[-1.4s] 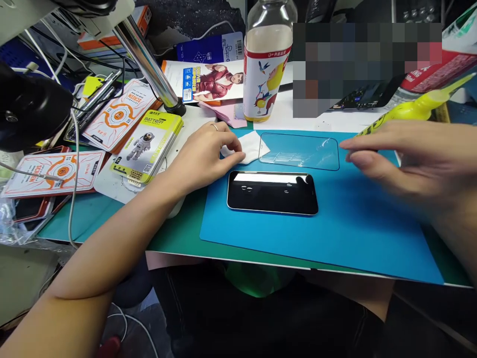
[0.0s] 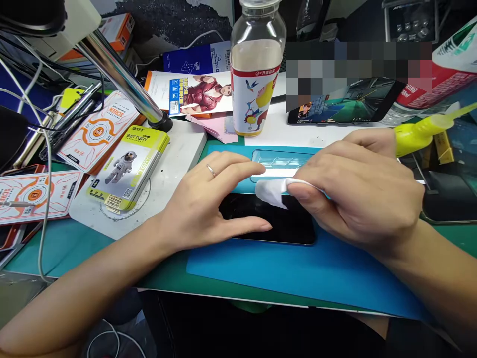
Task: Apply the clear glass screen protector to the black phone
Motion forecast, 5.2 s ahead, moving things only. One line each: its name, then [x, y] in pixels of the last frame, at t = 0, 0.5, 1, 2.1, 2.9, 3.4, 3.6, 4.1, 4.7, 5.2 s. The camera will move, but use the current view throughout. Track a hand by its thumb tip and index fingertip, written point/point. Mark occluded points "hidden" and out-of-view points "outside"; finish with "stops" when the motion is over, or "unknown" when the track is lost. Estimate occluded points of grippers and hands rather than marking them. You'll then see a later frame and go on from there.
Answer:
white cleaning wipe: [277, 189] [307, 182] [295, 181] [295, 186] [282, 183] [281, 193] [281, 192] [320, 166] [294, 189] [290, 193]
left hand: [273, 226]/[266, 175] [275, 182]/[279, 178] [272, 175]/[273, 184] [265, 188]/[287, 175] [276, 177]/[261, 186] [273, 189]/[259, 196] [267, 189]/[260, 196] [257, 193]/[262, 190] [261, 205]/[261, 178] [239, 188]/[249, 191]
right hand: [289, 181]/[294, 191] [327, 179]/[317, 180] [288, 175]/[282, 172] [300, 180]/[305, 192] [277, 194]/[280, 177] [273, 192]/[283, 198] [275, 193]/[283, 194] [323, 165]/[326, 168] [308, 198]/[291, 197] [304, 206]/[282, 200]

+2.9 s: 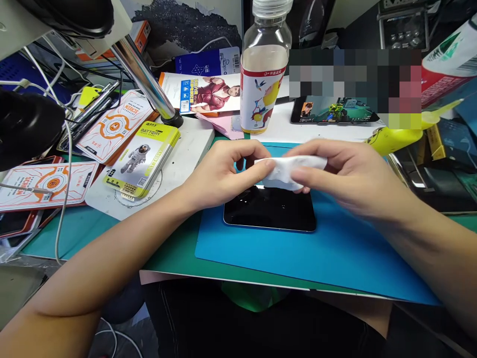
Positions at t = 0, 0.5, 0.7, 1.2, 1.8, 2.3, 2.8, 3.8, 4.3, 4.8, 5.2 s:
white cleaning wipe: [288, 170] [286, 179] [286, 180] [321, 158] [297, 181] [294, 184] [293, 185] [294, 191] [298, 187] stops
left hand: [282, 164]/[268, 174] [280, 176]/[266, 184] [274, 177]/[267, 183] [264, 180]/[268, 179] [268, 193]/[267, 169] [247, 178]/[256, 181] [245, 170]/[254, 172] [246, 170]/[255, 173] [280, 235]/[276, 188] [262, 222]/[272, 193] [260, 222]/[269, 193]
right hand: [284, 177]/[285, 166] [280, 177]/[288, 185] [282, 178]/[288, 182] [324, 157]/[327, 161] [310, 189]/[294, 188] [306, 196]/[286, 191] [306, 199]/[285, 193] [309, 203]/[284, 198] [313, 200]/[290, 194] [316, 200]/[299, 199] [315, 201]/[294, 197]

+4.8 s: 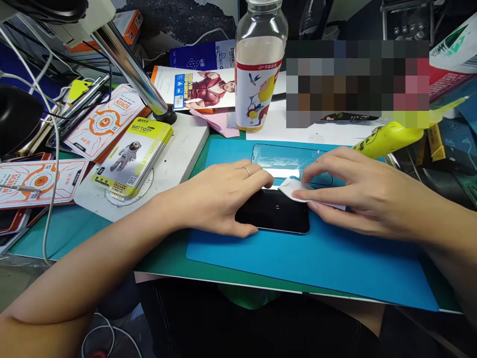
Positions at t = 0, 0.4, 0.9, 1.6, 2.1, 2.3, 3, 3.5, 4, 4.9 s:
white cleaning wipe: [296, 189] [295, 187] [297, 188] [302, 191] [299, 198] [304, 213] [300, 218] [291, 208] [283, 200] [288, 215]
right hand: [311, 201]/[294, 200] [310, 202]/[289, 198] [318, 201]/[298, 199] [322, 205]/[293, 201] [320, 214]/[291, 214] [326, 222]/[297, 226] [321, 230]/[292, 231] [311, 224]/[281, 219] [307, 213]/[275, 207] [300, 247]/[276, 209]

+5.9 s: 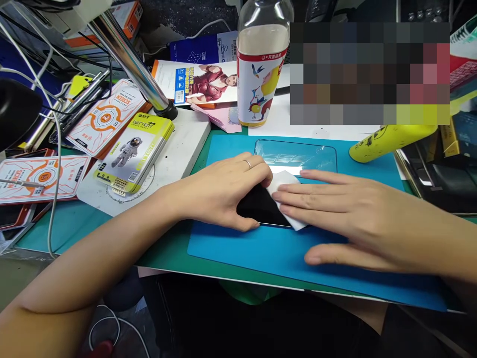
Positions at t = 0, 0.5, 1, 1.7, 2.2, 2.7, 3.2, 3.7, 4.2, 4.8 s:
white cleaning wipe: [288, 198] [299, 208] [298, 200] [305, 203] [292, 198] [291, 197] [284, 204] [288, 187] [278, 202] [280, 213]
black phone: [260, 204] [264, 202] [275, 201] [277, 201] [274, 201] [274, 201] [277, 200] stops
left hand: [257, 220]/[263, 192] [224, 218]/[221, 186] [241, 219]/[240, 185] stops
right hand: [306, 254]/[277, 207] [311, 257]/[294, 222] [301, 236]/[291, 212] [310, 237]/[292, 215] [310, 244]/[283, 208] [314, 254]/[282, 209] [303, 249]/[273, 211] [295, 226]/[274, 199] [298, 245]/[274, 212] [313, 281]/[282, 239]

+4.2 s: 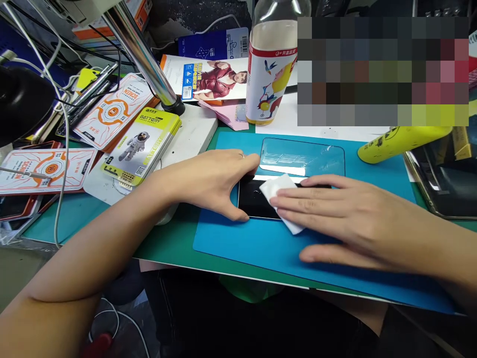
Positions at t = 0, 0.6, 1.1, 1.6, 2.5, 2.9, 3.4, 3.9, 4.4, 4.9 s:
white cleaning wipe: [285, 201] [288, 211] [306, 211] [323, 210] [302, 202] [292, 198] [297, 208] [273, 201] stops
right hand: [304, 244]/[281, 211] [321, 279]/[289, 238] unknown

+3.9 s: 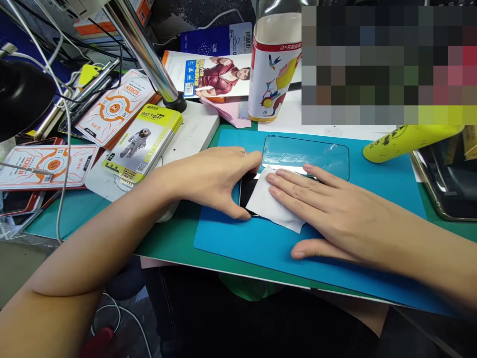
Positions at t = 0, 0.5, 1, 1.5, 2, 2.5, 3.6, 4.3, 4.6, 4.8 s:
white cleaning wipe: [276, 200] [274, 196] [275, 198] [273, 196] [272, 195] [253, 188] [301, 203] [274, 208] [258, 178] [258, 201]
left hand: [249, 215]/[247, 180] [247, 214]/[247, 181] [248, 214]/[249, 181] [248, 214]/[249, 182] [247, 211]/[249, 182] [253, 225]/[261, 167] [265, 154]/[248, 173] [263, 140]/[252, 159] [262, 144]/[252, 162] [264, 144]/[251, 163]
right hand: [289, 250]/[268, 188] [280, 271]/[255, 195] [301, 277]/[270, 203] [287, 278]/[257, 201] [281, 280]/[252, 204] [251, 251]/[239, 182] [290, 289]/[284, 206] [248, 288]/[255, 208] [217, 245]/[242, 174] [214, 273]/[238, 195]

